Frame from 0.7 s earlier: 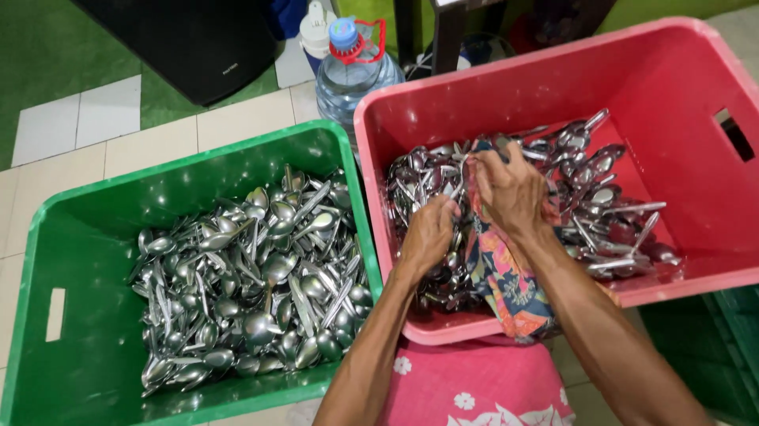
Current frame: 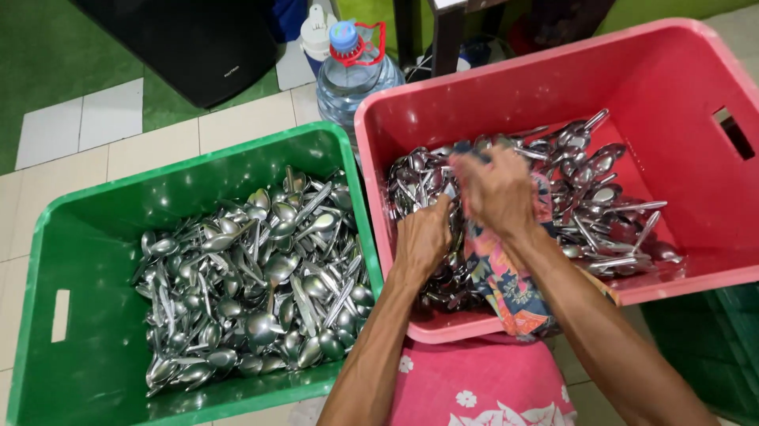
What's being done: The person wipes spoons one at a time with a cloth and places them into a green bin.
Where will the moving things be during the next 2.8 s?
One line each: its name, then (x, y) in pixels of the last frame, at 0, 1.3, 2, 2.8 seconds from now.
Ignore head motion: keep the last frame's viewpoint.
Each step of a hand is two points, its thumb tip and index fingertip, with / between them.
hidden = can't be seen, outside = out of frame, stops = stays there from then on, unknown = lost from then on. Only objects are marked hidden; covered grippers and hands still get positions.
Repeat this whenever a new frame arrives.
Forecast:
floral cloth: (508, 260) (506, 259) (491, 282) (497, 266)
metal spoon: (452, 189) (483, 185) (414, 147) (457, 193)
left hand: (446, 210)/(445, 209) (491, 223)/(473, 234) (419, 167)/(438, 164) (447, 190)/(454, 199)
right hand: (461, 181)/(451, 172) (493, 157)/(487, 160) (438, 204)/(428, 199) (471, 172)/(473, 165)

